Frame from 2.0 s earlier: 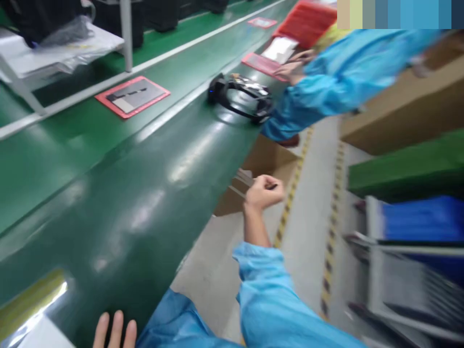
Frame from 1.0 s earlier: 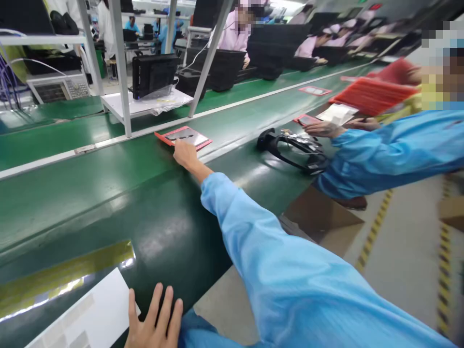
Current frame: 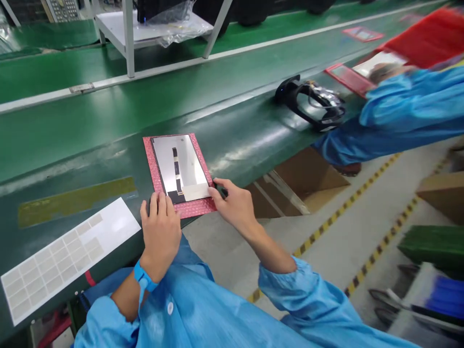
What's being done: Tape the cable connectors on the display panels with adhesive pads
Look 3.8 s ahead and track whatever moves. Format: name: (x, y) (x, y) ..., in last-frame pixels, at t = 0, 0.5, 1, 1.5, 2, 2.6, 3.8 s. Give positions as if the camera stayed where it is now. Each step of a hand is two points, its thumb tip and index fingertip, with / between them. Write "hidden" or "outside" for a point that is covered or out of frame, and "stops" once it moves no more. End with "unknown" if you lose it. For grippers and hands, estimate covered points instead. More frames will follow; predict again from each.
display panel on pink bubble wrap: (179, 172) (175, 185) (171, 180) stops
black tweezers: (220, 189) (199, 193) (163, 200) (152, 170) (153, 171) (152, 170) (171, 167)
left hand: (176, 211)/(169, 196) (185, 234)/(179, 221) (150, 218)/(154, 221) (137, 204)/(135, 191) (137, 203)/(137, 191) (139, 203)/(137, 192) (134, 199)/(136, 189)

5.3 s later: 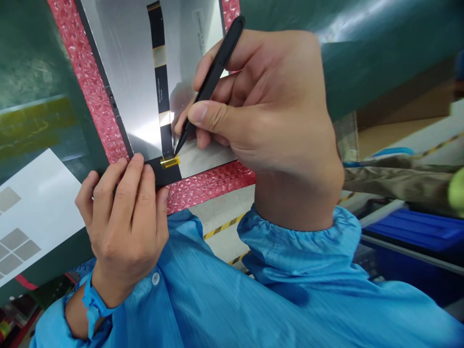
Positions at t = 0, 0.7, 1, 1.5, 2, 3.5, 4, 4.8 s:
black tweezers: (210, 84) (238, 75) (236, 81) (220, 94) (184, 118) outside (219, 96) (194, 116)
small yellow tape piece: (170, 162) (174, 159) (166, 164) (160, 174) (153, 184) (153, 184) (153, 184) hidden
gray adhesive pad: hidden hidden hidden hidden hidden (2, 231) (177, 156) (161, 170)
left hand: (159, 197)/(159, 169) (160, 193)/(170, 162) (170, 195)/(180, 160) (180, 193)/(175, 160) (33, 235)/outside (46, 226)/(23, 201) (106, 230)/(104, 216) (150, 198)/(149, 180)
right hand: (168, 110)/(204, 97) (189, 87)/(229, 85) (192, 89)/(231, 89) (201, 103)/(226, 94) (137, 145)/(165, 120) outside/(0, 152) (189, 101)/(216, 86) (170, 123)/(190, 107)

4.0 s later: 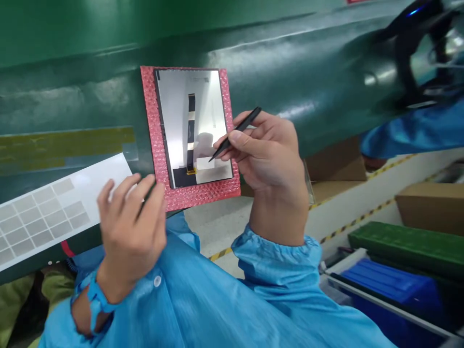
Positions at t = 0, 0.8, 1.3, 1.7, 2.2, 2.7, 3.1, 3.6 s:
black tweezers: (236, 133) (220, 141) (220, 142) (221, 141) (221, 141) (228, 134) (236, 127) (242, 133)
gray adhesive pad: (205, 163) (193, 171) (193, 171) (193, 171) (193, 171) (196, 167) stops
left hand: (155, 203)/(161, 188) (180, 191)/(184, 176) (180, 191)/(184, 177) (180, 191)/(185, 176) (184, 191)/(188, 173) (186, 190)/(195, 171) (190, 186)/(199, 167) (185, 186)/(194, 170)
right hand: (221, 132)/(233, 129) (205, 143)/(218, 137) (204, 143)/(219, 137) (205, 144)/(219, 137) (205, 144)/(220, 137) (209, 140)/(228, 133) (223, 135)/(241, 128) (212, 138)/(241, 134)

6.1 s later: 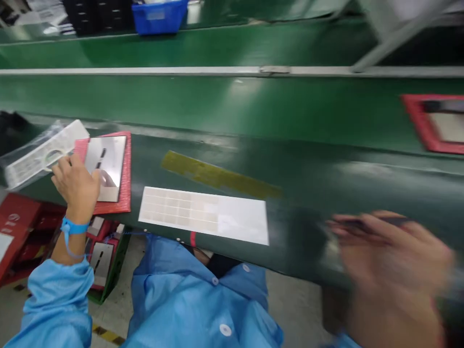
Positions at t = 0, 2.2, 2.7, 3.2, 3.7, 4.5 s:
display panel on pink bubble wrap: (444, 123) (444, 123) (444, 123) (444, 123) (444, 123) (376, 83)
black tweezers: (368, 224) (314, 159) (331, 150) (320, 152) (325, 151) outside
small yellow tape piece: hidden hidden hidden hidden (282, 169) (393, 142)
left hand: (111, 164)/(97, 160) (242, 188)/(245, 181) (257, 176)/(265, 167) (259, 176)/(265, 169) (257, 176)/(265, 166) (331, 71)/(316, 69)
right hand: (360, 197)/(367, 214) (311, 147)/(318, 150) (319, 148)/(331, 149) (306, 150)/(321, 147) (312, 146)/(326, 145) outside

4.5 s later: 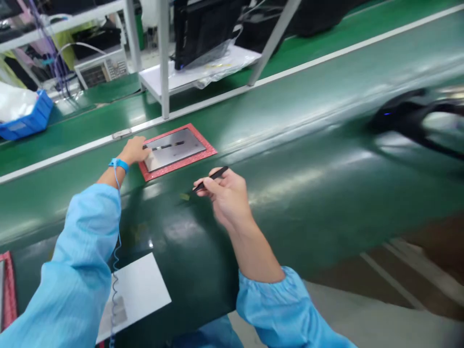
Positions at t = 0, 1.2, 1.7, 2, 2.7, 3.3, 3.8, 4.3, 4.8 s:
display panel on pink bubble wrap: (174, 150) hidden (204, 232) (208, 230) (212, 234) stops
black tweezers: (210, 179) (278, 170) (253, 224) (234, 244) (233, 249) (233, 251) stops
small yellow tape piece: (185, 197) (252, 173) (226, 240) (213, 267) (213, 273) stops
right hand: (201, 178)/(212, 174) (287, 152)/(274, 161) (249, 223)/(256, 216) (223, 244)/(234, 232) (217, 250)/(232, 240) (215, 252)/(236, 245) stops

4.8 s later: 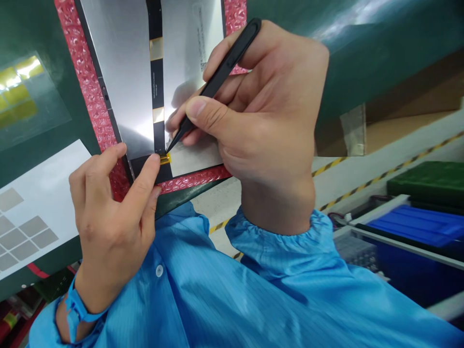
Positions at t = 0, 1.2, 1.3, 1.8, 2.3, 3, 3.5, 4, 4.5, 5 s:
black tweezers: (214, 85) (234, 81) (235, 83) (209, 106) (23, 204) (14, 202) (194, 103) (190, 102) stops
small yellow tape piece: (164, 159) (161, 160) (164, 159) (162, 168) (162, 168) (162, 168) (162, 168) hidden hidden hidden
gray adhesive pad: hidden hidden hidden hidden (59, 245) (48, 235) (174, 157) (166, 162) stops
left hand: (149, 193)/(159, 160) (145, 195)/(155, 165) (145, 196)/(160, 163) (98, 230)/(89, 204) (74, 241)/(28, 218) (71, 240)/(23, 218) (127, 206)/(126, 184) (145, 187)/(141, 161) (145, 187)/(145, 162) (154, 191)/(159, 167)
right hand: (162, 96)/(214, 82) (194, 84)/(239, 80) (199, 82)/(238, 78) (184, 111)/(215, 94) (16, 216)/(17, 201) outside/(24, 174) (168, 111)/(192, 85) (158, 118)/(188, 87) stops

